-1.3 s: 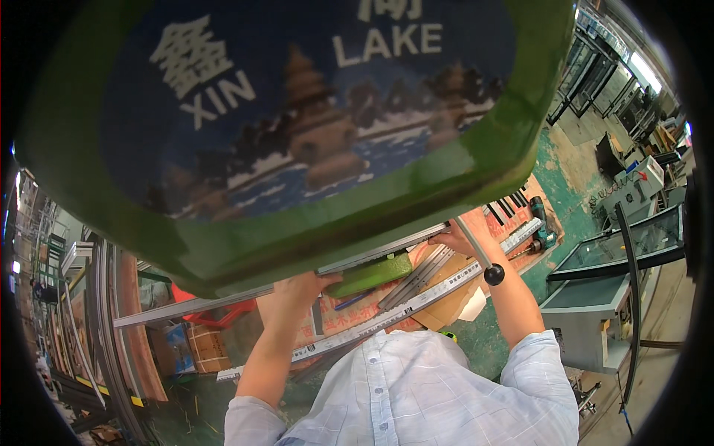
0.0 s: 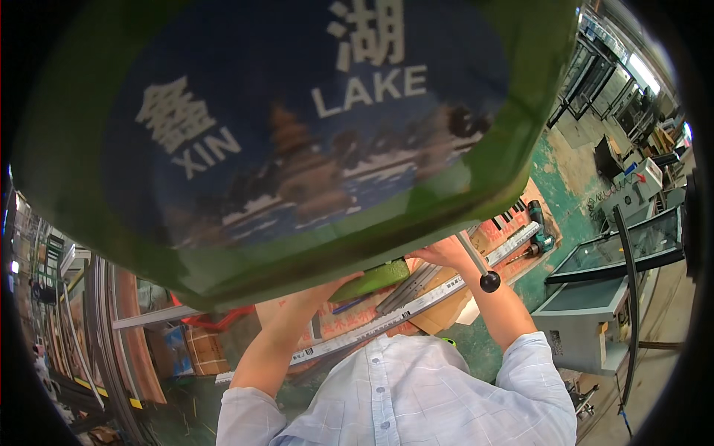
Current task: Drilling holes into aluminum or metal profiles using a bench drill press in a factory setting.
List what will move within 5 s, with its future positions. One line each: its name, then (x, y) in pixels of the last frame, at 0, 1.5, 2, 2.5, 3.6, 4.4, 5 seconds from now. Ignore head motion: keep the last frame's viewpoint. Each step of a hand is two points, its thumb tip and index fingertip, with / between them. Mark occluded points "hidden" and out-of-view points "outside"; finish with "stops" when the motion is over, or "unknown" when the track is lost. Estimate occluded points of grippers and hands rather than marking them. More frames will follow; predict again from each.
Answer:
long curved grey aluminum profile: (167, 316) (172, 314) (310, 275) (310, 275) (311, 274) (311, 273) (316, 273)
drill press feed handle with black knobs: (475, 258) (475, 258) (468, 245) (463, 247) (435, 237) (443, 239) (520, 109)
right hand: (408, 258)/(420, 235) (410, 255)/(420, 234) (491, 78)/(478, 61) (493, 58)/(491, 36) (523, 83)/(513, 68) (502, 69)/(507, 53) (546, 74)/(518, 92)

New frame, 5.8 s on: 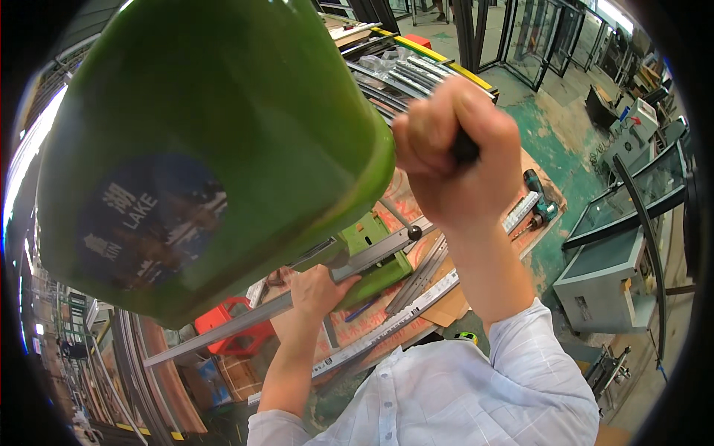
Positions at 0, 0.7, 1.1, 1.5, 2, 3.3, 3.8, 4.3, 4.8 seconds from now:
drill press feed handle with black knobs: (452, 147) (425, 224) (416, 216) (406, 222) (406, 216) (428, 244) (433, 247) stops
left hand: (355, 279)/(330, 265) (357, 279)/(329, 272) (356, 280)/(334, 264) (357, 277)/(332, 266) (362, 269)/(334, 265) (366, 275)/(338, 271) (362, 279)/(332, 269) (363, 275)/(335, 263) (369, 271)/(342, 253)
right hand: (466, 98)/(443, 144) (441, 272)/(446, 241) (418, 242)/(439, 249) (411, 239)/(427, 248) (406, 213)/(410, 216) (496, 229)/(488, 235) (391, 258)/(387, 231) (397, 253)/(396, 230) (404, 248)/(403, 226)

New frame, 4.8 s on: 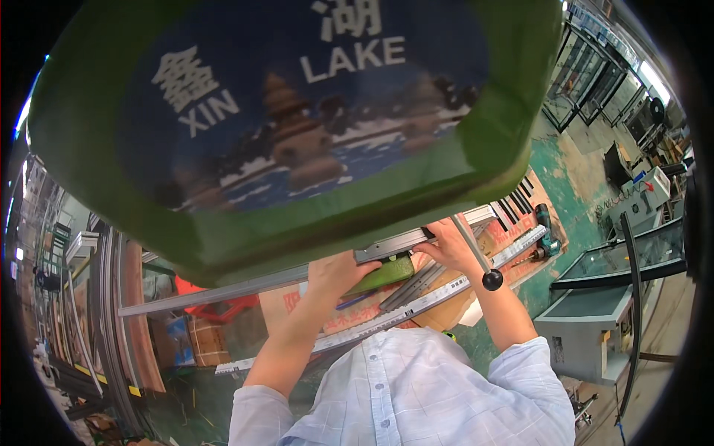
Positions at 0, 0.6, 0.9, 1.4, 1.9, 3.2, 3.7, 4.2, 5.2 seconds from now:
long curved grey aluminum profile: (324, 266) (323, 271) (324, 270) (169, 302) (178, 301) (173, 301) (327, 266) (326, 267) (320, 266)
drill press feed handle with black knobs: (473, 246) (473, 246) (473, 246) (473, 246) (473, 246) (473, 246) (473, 246) (473, 246) (451, 262)
left hand: (378, 263)/(355, 239) (368, 270)/(350, 260) (365, 268)/(340, 258) (376, 268)/(349, 249) (374, 267)/(346, 249) (374, 269)/(356, 242) (373, 266)/(354, 241) (370, 266)/(349, 245) (371, 266)/(344, 252)
right hand: (418, 248)/(423, 225) (416, 250)/(421, 228) (415, 250)/(421, 228) (417, 250)/(422, 229) (416, 250)/(421, 231) (416, 251)/(418, 228) (416, 249)/(420, 226) (415, 250)/(419, 228) (458, 41)/(461, 25)

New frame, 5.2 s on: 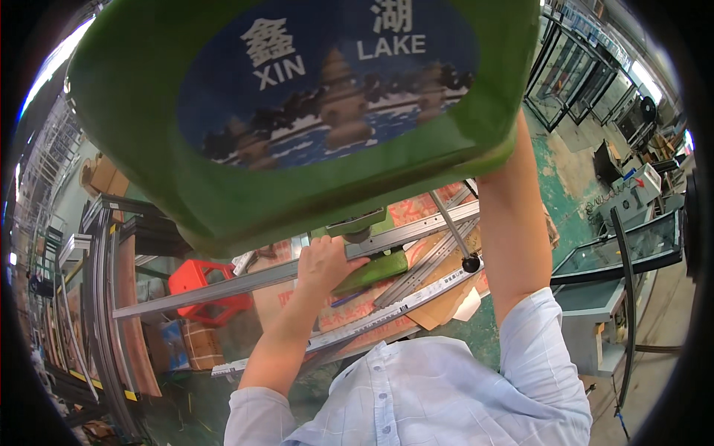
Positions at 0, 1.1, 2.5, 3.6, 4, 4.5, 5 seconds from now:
long curved grey aluminum profile: (315, 263) (300, 269) (307, 266) (301, 267) (296, 275) (300, 274) (302, 270)
drill press feed handle with black knobs: (452, 227) (527, 124) (457, 213) (431, 204) (438, 234) stops
right hand: (450, 43)/(453, 28) (551, 90)/(525, 116) (463, 228)/(476, 242) (412, 185)/(415, 187) (411, 210)/(413, 206) (414, 216)/(421, 223) (424, 226)/(427, 232)

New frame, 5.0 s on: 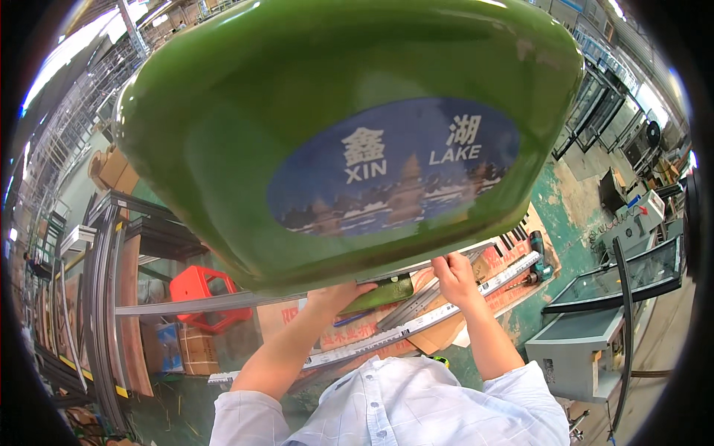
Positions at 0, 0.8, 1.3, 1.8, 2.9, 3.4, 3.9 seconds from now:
long curved grey aluminum profile: (310, 290) (316, 288) (318, 285) (327, 286) (331, 281) stops
drill press feed handle with black knobs: (448, 261) (475, 269) stops
left hand: (380, 287)/(346, 277) (378, 285)/(346, 273) (353, 292)/(326, 274) (359, 292)/(331, 276) (353, 295)/(325, 281) (359, 291)/(330, 278) (360, 290)/(331, 277)
right hand: (432, 256)/(434, 261) (473, 238)/(479, 223) (414, 275)/(421, 252) (437, 266)/(445, 244) (429, 270)/(433, 248) (431, 268)/(434, 243) (432, 267)/(440, 249)

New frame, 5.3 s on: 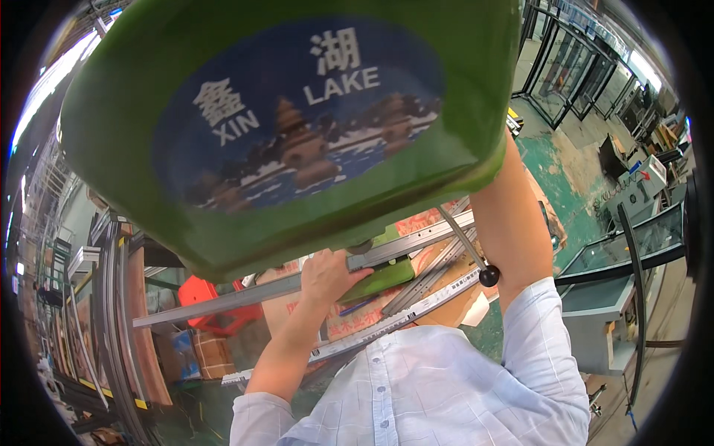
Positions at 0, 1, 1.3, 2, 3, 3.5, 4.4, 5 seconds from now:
long curved grey aluminum profile: (329, 271) (331, 270) (331, 272) (329, 272) (380, 250) (365, 257) (352, 263) (341, 266)
drill press feed handle with black knobs: (463, 240) (521, 99) (521, 113) (468, 188) (425, 207) (399, 204) (464, 224) (466, 236)
left hand: (365, 274)/(343, 254) (370, 272)/(342, 258) (370, 274)/(344, 260) (369, 275)/(338, 260) (361, 274)/(341, 250) (363, 274)/(332, 268) (366, 272)/(336, 263) (371, 272)/(344, 258)
right hand: (444, 15)/(412, 34) (529, 67)/(504, 72) (542, 63)/(513, 92) (537, 218)/(509, 244) (430, 252)/(446, 247) (406, 221)/(413, 226) (488, 250)/(475, 228) (424, 249)/(426, 225)

